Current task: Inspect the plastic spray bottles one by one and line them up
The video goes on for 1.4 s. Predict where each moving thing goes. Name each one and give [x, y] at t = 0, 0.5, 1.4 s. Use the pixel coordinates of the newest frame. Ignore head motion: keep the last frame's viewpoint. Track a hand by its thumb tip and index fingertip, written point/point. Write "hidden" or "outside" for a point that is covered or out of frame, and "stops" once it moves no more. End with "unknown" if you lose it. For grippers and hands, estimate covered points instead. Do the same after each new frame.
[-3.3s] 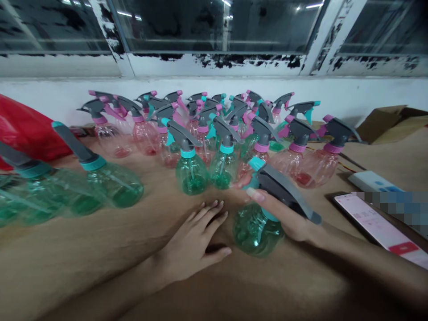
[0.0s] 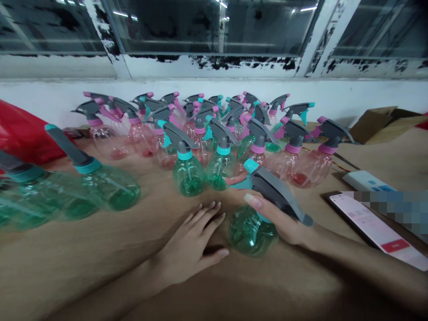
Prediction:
right hand: [243, 200]/[235, 186] [243, 200]/[233, 186] [235, 201]/[224, 183]

